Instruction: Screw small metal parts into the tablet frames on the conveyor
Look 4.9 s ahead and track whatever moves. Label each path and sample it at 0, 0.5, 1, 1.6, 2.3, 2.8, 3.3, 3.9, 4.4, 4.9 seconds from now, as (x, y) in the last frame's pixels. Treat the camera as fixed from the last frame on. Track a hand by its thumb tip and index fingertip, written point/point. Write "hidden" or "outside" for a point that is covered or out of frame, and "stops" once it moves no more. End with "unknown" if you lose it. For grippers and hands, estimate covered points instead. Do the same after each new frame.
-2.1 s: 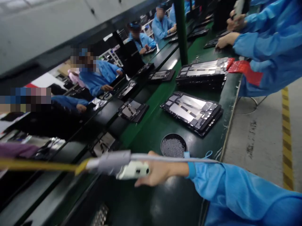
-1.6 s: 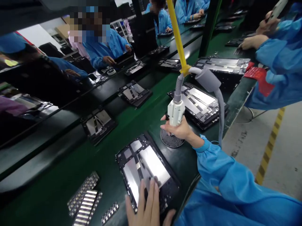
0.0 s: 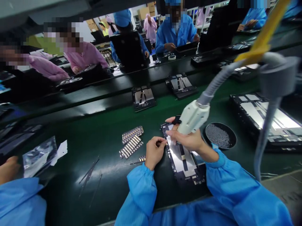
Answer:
white electric screwdriver: (193, 119) (169, 122) (166, 126) (255, 105) (232, 105) (229, 105) (238, 105) (187, 116) (177, 116) (175, 119)
narrow strip of small metal parts: (139, 161) (139, 161) (139, 161) (143, 157) (150, 155) (151, 153) (152, 150) hidden hidden hidden
left hand: (166, 141)/(166, 142) (166, 142)/(163, 139) (150, 145)/(149, 142) (146, 161)/(141, 158) (149, 159)/(141, 161) unknown
right hand: (166, 131)/(166, 122) (153, 133)/(154, 128) (152, 137)/(154, 132) (214, 118)/(216, 111) (212, 109)/(213, 105) (211, 110)/(213, 108) (214, 108)/(216, 105) (170, 126)/(172, 121) (158, 128)/(160, 122) (158, 130)/(159, 124)

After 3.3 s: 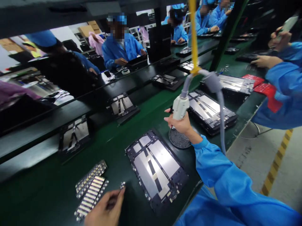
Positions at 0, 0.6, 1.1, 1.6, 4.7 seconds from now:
white electric screwdriver: (180, 109) (141, 135) (129, 141) (128, 144) (163, 120)
left hand: (124, 191)/(121, 194) (126, 184)/(129, 179) (116, 189)/(121, 181) (115, 191)/(122, 182) unknown
right hand: (164, 118)/(166, 113) (125, 154)/(128, 146) (111, 164)/(113, 154) (112, 166)/(114, 157) (151, 132)/(155, 128)

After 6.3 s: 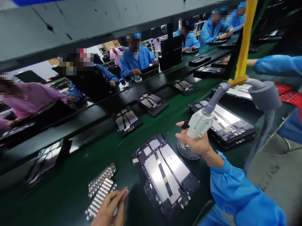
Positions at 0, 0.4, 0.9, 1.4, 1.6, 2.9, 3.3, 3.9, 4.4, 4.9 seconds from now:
white electric screwdriver: (199, 126) (190, 135) (170, 143) (138, 149) (137, 150) (201, 125) (194, 130) (190, 131) (199, 128) (147, 140)
narrow strip of small metal parts: (125, 197) (125, 197) (125, 197) hidden hidden (131, 201) (131, 195) (132, 192) hidden hidden
left hand: (125, 196)/(127, 188) (141, 182)/(140, 182) (145, 168)/(146, 169) (146, 169)/(140, 171) (146, 169)/(141, 172) (131, 208)/(127, 205) (130, 204)/(124, 206) (139, 197)/(133, 196) (148, 188)/(148, 188) (135, 190)/(136, 184)
right hand: (177, 133)/(178, 125) (165, 148)/(167, 137) (145, 163)/(146, 148) (122, 168)/(124, 158) (122, 169)/(124, 159) (180, 136)/(183, 130) (177, 141)/(178, 133) (175, 142)/(177, 136) (172, 140)/(174, 132) (134, 157)/(136, 149)

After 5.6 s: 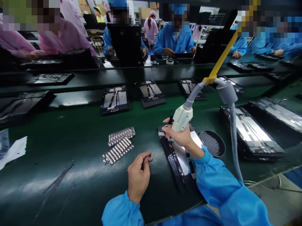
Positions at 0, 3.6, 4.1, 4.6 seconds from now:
white electric screwdriver: (181, 119) (168, 132) (222, 123) (244, 127)
right hand: (162, 128)/(164, 122) (171, 154)/(173, 145) (210, 130)/(211, 125) (219, 127)/(223, 126)

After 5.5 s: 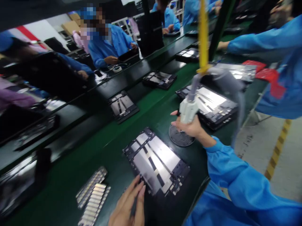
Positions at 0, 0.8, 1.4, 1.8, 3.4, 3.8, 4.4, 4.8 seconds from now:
white electric screwdriver: (188, 111) (147, 141) (119, 150) (120, 158) (183, 117) (180, 120) (180, 120) (148, 134)
left hand: (140, 190)/(144, 182) (136, 165)/(136, 165) (137, 166)/(135, 164) (129, 170)/(129, 173) unknown
right hand: (173, 122)/(174, 114) (121, 171)/(121, 155) (105, 177)/(105, 167) (107, 181)/(107, 172) (167, 131)/(168, 126) (165, 135)/(165, 126) (166, 134)/(166, 126) (131, 159)/(129, 147)

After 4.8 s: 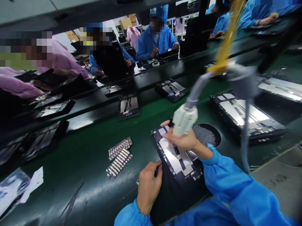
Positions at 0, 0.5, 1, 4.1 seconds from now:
white electric screwdriver: (184, 121) (169, 122) (160, 123) (172, 128)
left hand: (161, 167)/(164, 167) (135, 166)/(136, 161) (133, 168)/(137, 164) unknown
right hand: (165, 135)/(164, 127) (153, 134)/(153, 128) (145, 136)/(144, 130) (165, 136)/(167, 133)

